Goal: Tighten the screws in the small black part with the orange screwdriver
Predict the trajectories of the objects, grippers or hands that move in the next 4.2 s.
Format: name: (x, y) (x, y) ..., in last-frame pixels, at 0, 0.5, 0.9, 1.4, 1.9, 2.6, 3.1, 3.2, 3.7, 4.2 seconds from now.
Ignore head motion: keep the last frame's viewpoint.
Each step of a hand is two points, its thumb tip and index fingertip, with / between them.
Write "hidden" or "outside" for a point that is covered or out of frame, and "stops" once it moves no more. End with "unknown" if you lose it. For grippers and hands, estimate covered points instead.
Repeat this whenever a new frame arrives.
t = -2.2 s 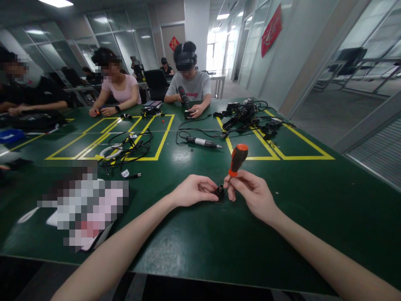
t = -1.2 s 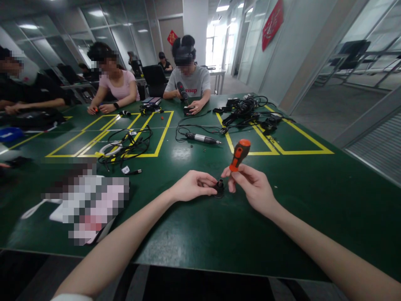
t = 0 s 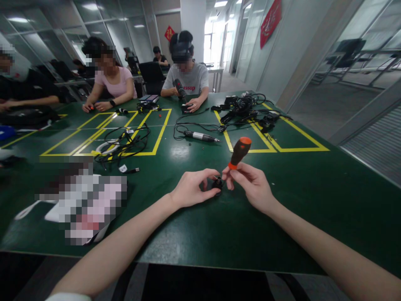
left hand: (236, 192)/(236, 177) (236, 189)/(237, 181) (238, 183)/(238, 178) (237, 183)/(238, 180) (241, 192)/(236, 179) (236, 194)/(233, 184) stops

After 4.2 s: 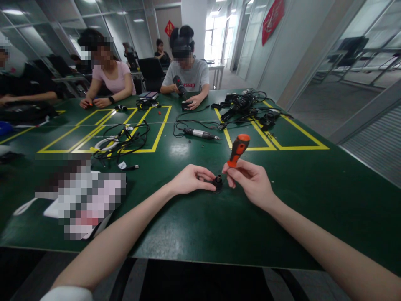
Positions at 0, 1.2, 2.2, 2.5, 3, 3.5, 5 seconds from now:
orange and black screwdriver: (236, 154) (241, 154) (236, 156) (244, 159) (236, 160) (242, 160) (237, 151)
right hand: (244, 169)/(242, 172) (246, 168)/(243, 174) (246, 169)/(241, 175) (243, 172)/(246, 175) (239, 176)/(245, 171) (241, 174)/(245, 175) (247, 166)/(242, 170)

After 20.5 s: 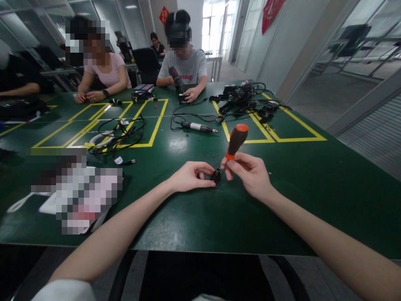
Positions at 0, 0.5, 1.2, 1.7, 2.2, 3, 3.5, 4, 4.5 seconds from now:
orange and black screwdriver: (234, 145) (236, 147) (236, 144) (234, 145) (244, 150) (234, 142) (234, 146) (240, 148) (240, 146)
right hand: (243, 161)/(243, 166) (243, 162)/(242, 167) (246, 159)/(242, 165) (240, 163)/(241, 163) (236, 167)/(249, 167) (242, 161)/(239, 160) (242, 162)/(241, 165) (239, 165)/(244, 166) (242, 162)/(245, 164)

